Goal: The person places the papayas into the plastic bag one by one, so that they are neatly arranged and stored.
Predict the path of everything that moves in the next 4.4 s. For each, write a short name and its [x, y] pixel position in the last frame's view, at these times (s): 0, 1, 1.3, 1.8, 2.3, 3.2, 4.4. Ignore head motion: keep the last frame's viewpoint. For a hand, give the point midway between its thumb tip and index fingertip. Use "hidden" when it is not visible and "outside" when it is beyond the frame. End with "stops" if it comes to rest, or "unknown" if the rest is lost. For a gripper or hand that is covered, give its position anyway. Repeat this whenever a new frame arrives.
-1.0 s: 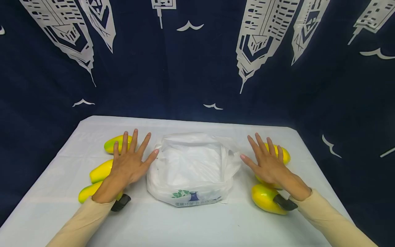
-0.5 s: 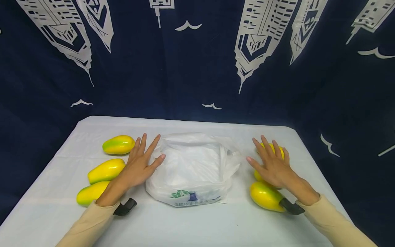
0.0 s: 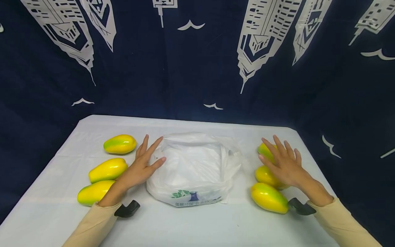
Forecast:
yellow-green papaya: [272, 154] [272, 154] [272, 154] [273, 154] [273, 154] [271, 150] [249, 142]
left hand: [168, 148] [164, 154] stops
right hand: [265, 147] [274, 146] [273, 147] [273, 152] [273, 152] [270, 148] [251, 140]

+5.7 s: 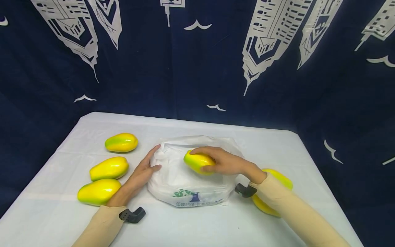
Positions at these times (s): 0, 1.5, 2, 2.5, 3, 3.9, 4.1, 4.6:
yellow-green papaya: [200, 163] [177, 182] [177, 180] [177, 180] [178, 177] stops
right hand: [200, 162] [178, 178] [178, 177] [178, 176] [181, 170] [209, 148] [220, 146] [252, 147]

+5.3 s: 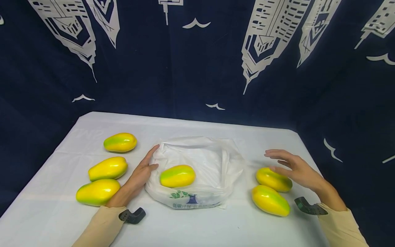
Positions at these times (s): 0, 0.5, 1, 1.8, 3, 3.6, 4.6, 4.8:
yellow-green papaya: [274, 179] [274, 179] [274, 180] [274, 179] [266, 163] [250, 160] [214, 162] [210, 166]
right hand: [270, 162] [275, 174] [274, 178] [273, 175] [267, 157] [252, 154] [217, 158] [212, 162]

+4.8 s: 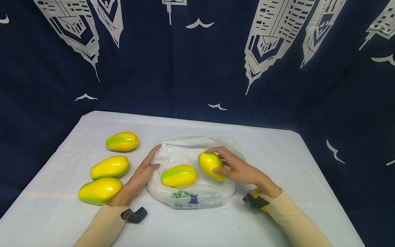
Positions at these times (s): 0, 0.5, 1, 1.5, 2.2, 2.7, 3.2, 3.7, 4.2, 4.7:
yellow-green papaya: [212, 166] [213, 171] [214, 174] [213, 177] [213, 181] [212, 185] stops
right hand: [214, 162] [213, 168] [213, 171] [213, 174] [213, 177] [212, 181] [212, 177] [222, 167] [243, 164] [261, 176]

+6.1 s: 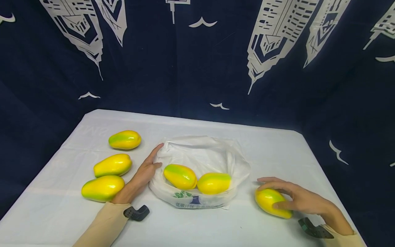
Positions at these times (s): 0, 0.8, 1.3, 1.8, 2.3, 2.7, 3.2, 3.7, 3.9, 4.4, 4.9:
yellow-green papaya: [274, 202] [273, 202] [272, 198] [270, 192] [264, 182] [253, 172] [236, 160] [221, 157] [218, 157] [214, 161] [213, 164]
right hand: [270, 198] [267, 197] [268, 192] [267, 186] [262, 178] [252, 169] [235, 157] [219, 155] [215, 156] [211, 160] [211, 162]

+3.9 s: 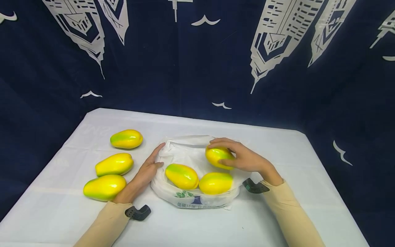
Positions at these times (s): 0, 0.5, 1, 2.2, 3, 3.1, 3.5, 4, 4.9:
yellow-green papaya: [220, 157] [216, 161] stops
right hand: [217, 156] [213, 160] [213, 162] [249, 142] [244, 154] stops

